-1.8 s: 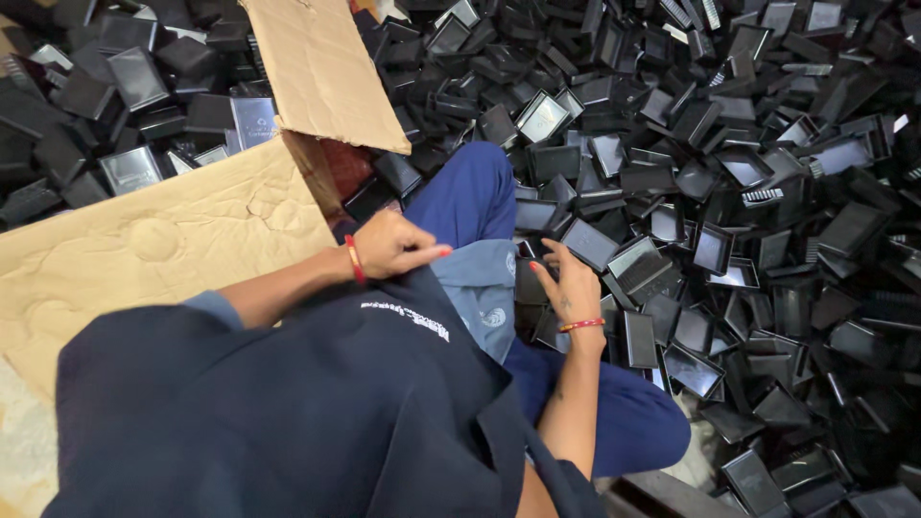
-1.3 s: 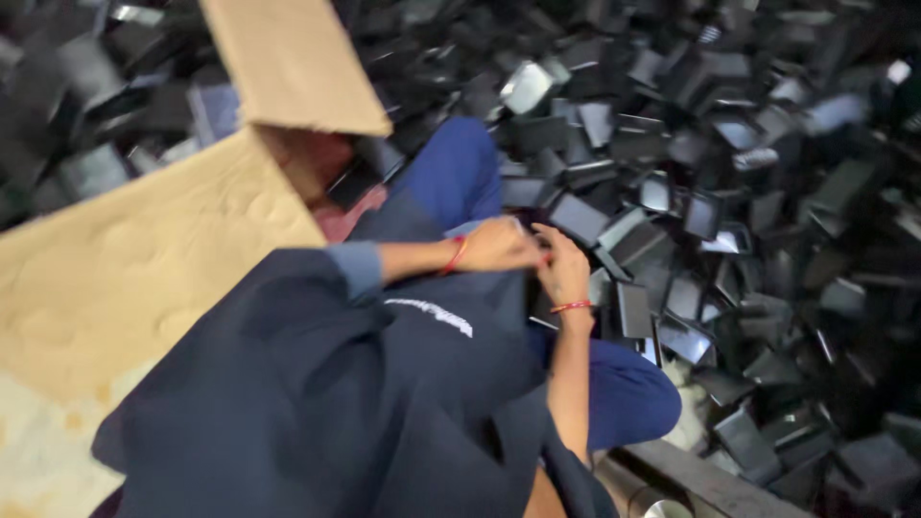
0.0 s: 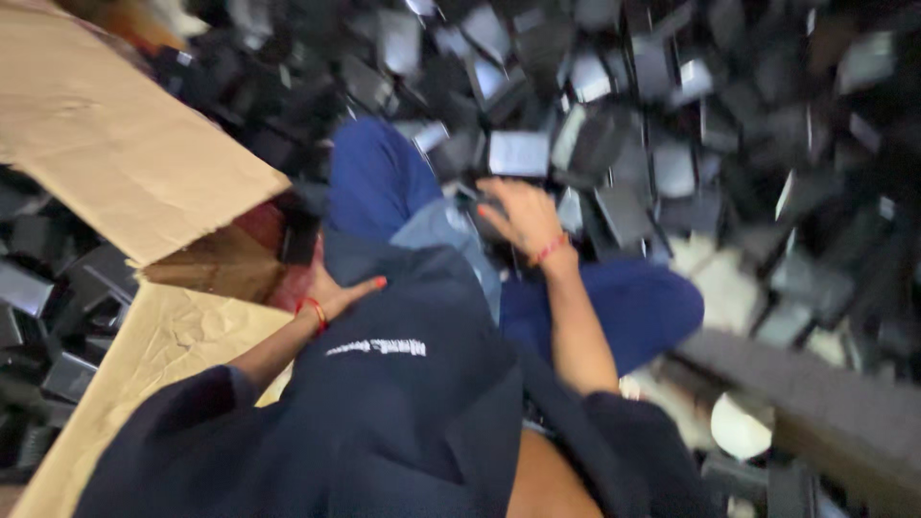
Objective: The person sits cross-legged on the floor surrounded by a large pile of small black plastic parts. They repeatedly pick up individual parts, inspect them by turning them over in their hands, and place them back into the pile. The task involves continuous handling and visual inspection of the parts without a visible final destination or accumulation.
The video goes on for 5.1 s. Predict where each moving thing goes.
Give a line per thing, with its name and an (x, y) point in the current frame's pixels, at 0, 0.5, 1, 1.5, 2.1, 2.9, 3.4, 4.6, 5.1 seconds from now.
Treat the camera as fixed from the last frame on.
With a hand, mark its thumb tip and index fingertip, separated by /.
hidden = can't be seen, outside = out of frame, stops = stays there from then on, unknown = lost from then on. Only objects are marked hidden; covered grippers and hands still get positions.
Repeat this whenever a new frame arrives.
black ribbed plastic tray: hidden hidden (518, 161) (509, 159) (193, 459) (213, 471) (187, 468) (152, 460) (147, 480)
left hand: (378, 285)/(311, 244) (385, 194)/(329, 160) (440, 189)/(432, 147) (489, 184)/(457, 142) (286, 383)/(381, 406) (189, 486)/(325, 485) (200, 443)/(319, 467) (224, 443)/(323, 481) (228, 437)/(317, 465)
right hand: (481, 210)/(482, 186) (509, 199)/(514, 177) (525, 178)/(529, 127) (492, 173)/(514, 160) (471, 195)/(472, 142) (472, 199)/(466, 144) (470, 194)/(471, 138) (470, 178)/(480, 123) (470, 181)/(480, 126)

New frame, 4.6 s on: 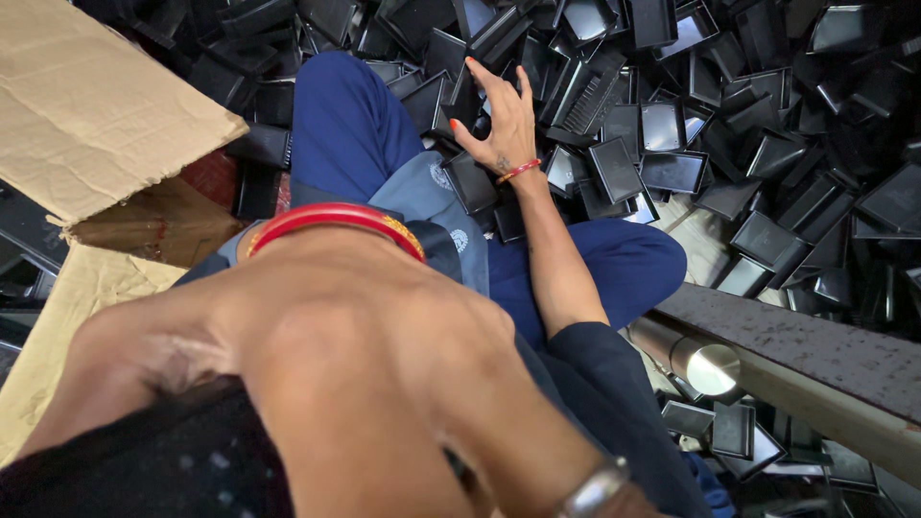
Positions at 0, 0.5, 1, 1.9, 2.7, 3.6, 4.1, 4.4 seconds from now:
black ribbed plastic tray: (158, 460) (151, 484) (125, 457) (439, 106) (470, 92) hidden hidden hidden
black plastic lid: (463, 98) (461, 104) (465, 103) (458, 107) (487, 90) hidden hidden hidden
black plastic tray: hidden hidden hidden hidden hidden hidden (461, 119) (381, 116)
left hand: (253, 432)/(365, 462) (248, 423)/(353, 444) (212, 389)/(359, 428) (429, 64)/(443, 48) (481, 104)/(476, 70) unknown
right hand: (456, 125)/(471, 61) (456, 129)/(470, 66) (456, 127)/(474, 62) (462, 105)/(465, 62) (483, 92)/(492, 55) (468, 135)/(484, 96) (454, 140)/(455, 123) (470, 109)/(479, 88)

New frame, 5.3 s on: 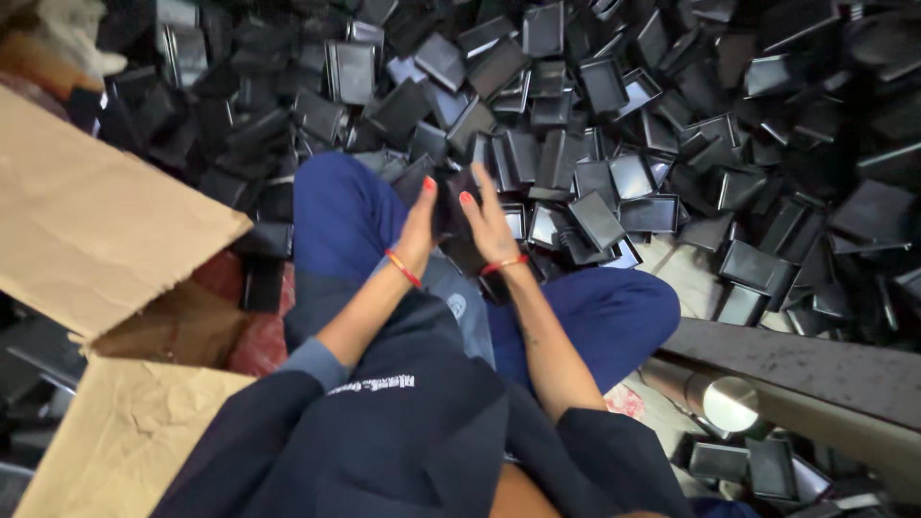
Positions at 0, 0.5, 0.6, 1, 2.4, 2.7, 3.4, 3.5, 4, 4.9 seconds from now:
black plastic tray: (443, 206) (439, 186) (438, 187) (428, 189) (26, 190) hidden hidden hidden hidden hidden
black plastic lid: (463, 201) (468, 190) (460, 187) (446, 205) (38, 198) hidden hidden hidden hidden hidden
black plastic lid: hidden hidden hidden hidden hidden hidden (467, 130) (464, 117) (533, 145) (583, 146)
black ribbed plastic tray: hidden hidden hidden hidden hidden hidden (538, 153) (537, 153) (562, 155) hidden
left hand: (429, 183)/(452, 179) (437, 185)/(445, 178) (440, 187)/(450, 181) (428, 186)/(439, 178) (117, 185)/(89, 196) (185, 194)/(201, 181) (480, 151)/(468, 124) (480, 122)/(459, 89) (528, 164)/(524, 129) (511, 142)/(496, 134)
right hand: (461, 195)/(474, 156) (471, 186)/(473, 154) (459, 187)/(464, 160) (447, 196)/(445, 168) (529, 171)/(534, 179) unknown

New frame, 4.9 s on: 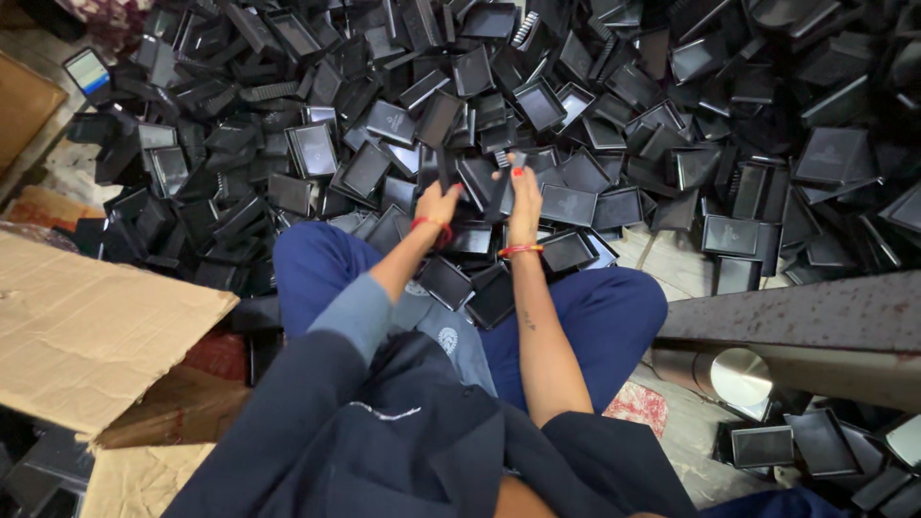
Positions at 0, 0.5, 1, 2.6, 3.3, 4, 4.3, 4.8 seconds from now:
black plastic lid: (530, 163) (466, 201) (460, 203) hidden hidden hidden hidden hidden
black ribbed plastic tray: (436, 168) (433, 177) (441, 201) hidden hidden hidden hidden hidden
black ribbed plastic tray: hidden hidden hidden hidden (437, 186) (423, 236) (438, 235) (443, 241)
black plastic lid: hidden hidden hidden hidden (507, 166) (464, 231) (448, 235) (455, 239)
left hand: (469, 176)/(456, 172) (435, 187)/(434, 170) (443, 209)/(443, 191) (407, 257)/(403, 241) (435, 203)/(434, 191) (409, 213)/(420, 201) (439, 217)/(441, 196) (435, 222)/(440, 205)
right hand: (519, 161)/(505, 147) (471, 180)/(463, 165) (461, 185)/(458, 165) (466, 216)/(471, 187) (508, 183)/(515, 163) (473, 216)/(464, 191) (452, 233)/(460, 196) (457, 230)/(454, 202)

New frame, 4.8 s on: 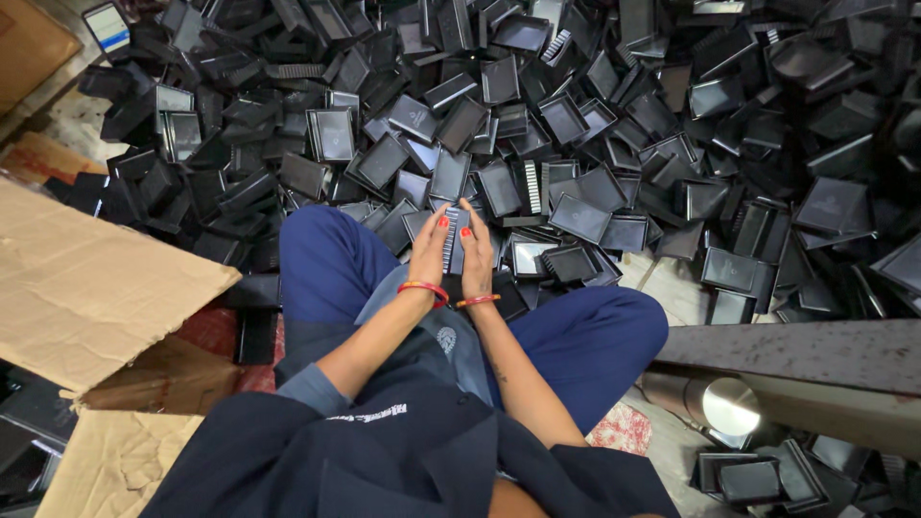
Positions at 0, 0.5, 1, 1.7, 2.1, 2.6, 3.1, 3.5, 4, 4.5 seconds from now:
black ribbed plastic tray: (449, 240) (450, 244) (449, 255) (185, 211) hidden hidden hidden hidden hidden hidden
black plastic lid: (460, 240) (461, 243) (456, 252) (196, 210) hidden hidden hidden hidden hidden hidden
black plastic lid: hidden hidden hidden hidden hidden (432, 234) (459, 228) (517, 225) (576, 228) (501, 219)
black ribbed plastic tray: (531, 187) (531, 187) (531, 187) (531, 187) (531, 187) (531, 187) (531, 187) (531, 182) (512, 199) (460, 228)
left hand: (443, 220)/(450, 204) (443, 228)/(447, 211) (453, 241)/(451, 221) (184, 256)/(192, 242) (173, 232)/(202, 207) (444, 256)/(431, 218) (453, 211)/(453, 208) (527, 177)/(531, 176) (515, 224)/(509, 180) (447, 205)/(456, 209)
right hand: (465, 231)/(465, 203) (462, 235)/(466, 205) (456, 237)/(456, 222) (495, 226)/(471, 244) (493, 221)/(480, 229) (440, 231)/(446, 219) (494, 207)/(485, 211) (557, 211)/(519, 196) (592, 227)/(601, 222) (508, 208)/(515, 190)

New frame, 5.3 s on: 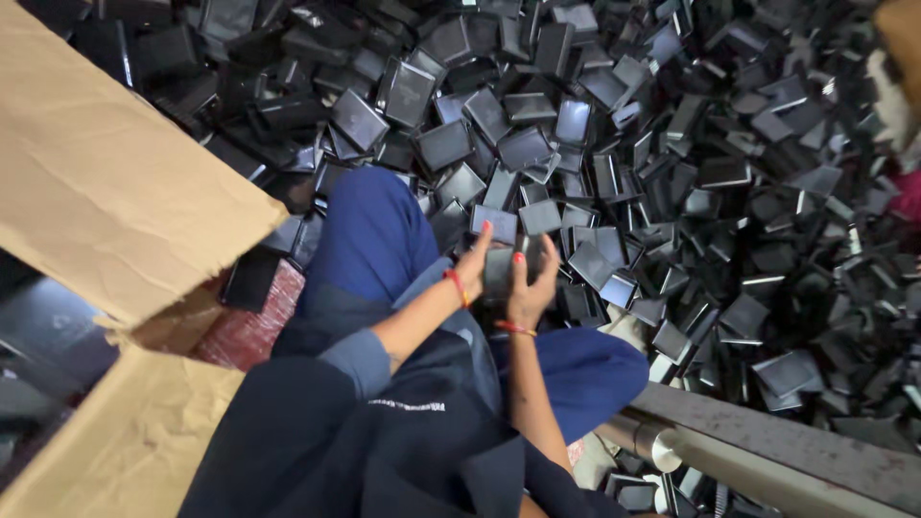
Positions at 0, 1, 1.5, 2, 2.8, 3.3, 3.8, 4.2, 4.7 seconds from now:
black plastic lid: (530, 259) (465, 246) (454, 226) (430, 211) (481, 234) (292, 136) hidden hidden hidden
black ribbed plastic tray: (498, 270) (458, 248) (444, 225) (423, 212) (482, 242) (304, 144) hidden hidden hidden
black plastic lid: hidden hidden hidden hidden (545, 221) (545, 221) (545, 221) (495, 224) (484, 225)
left hand: (494, 223)/(513, 245) (455, 208)/(478, 207) (435, 211)/(455, 225) (441, 234)/(430, 222) (484, 245)/(476, 240) (240, 157)/(306, 158) outside (494, 218)/(488, 180) (483, 222)/(475, 199)
right hand: (517, 253)/(546, 234) (465, 234)/(478, 209) (444, 210)/(456, 213) (456, 179)/(453, 194) (518, 214)/(507, 237) (512, 218)/(487, 226) (496, 252)/(498, 246) (506, 239)/(513, 216) (493, 241)/(502, 208)

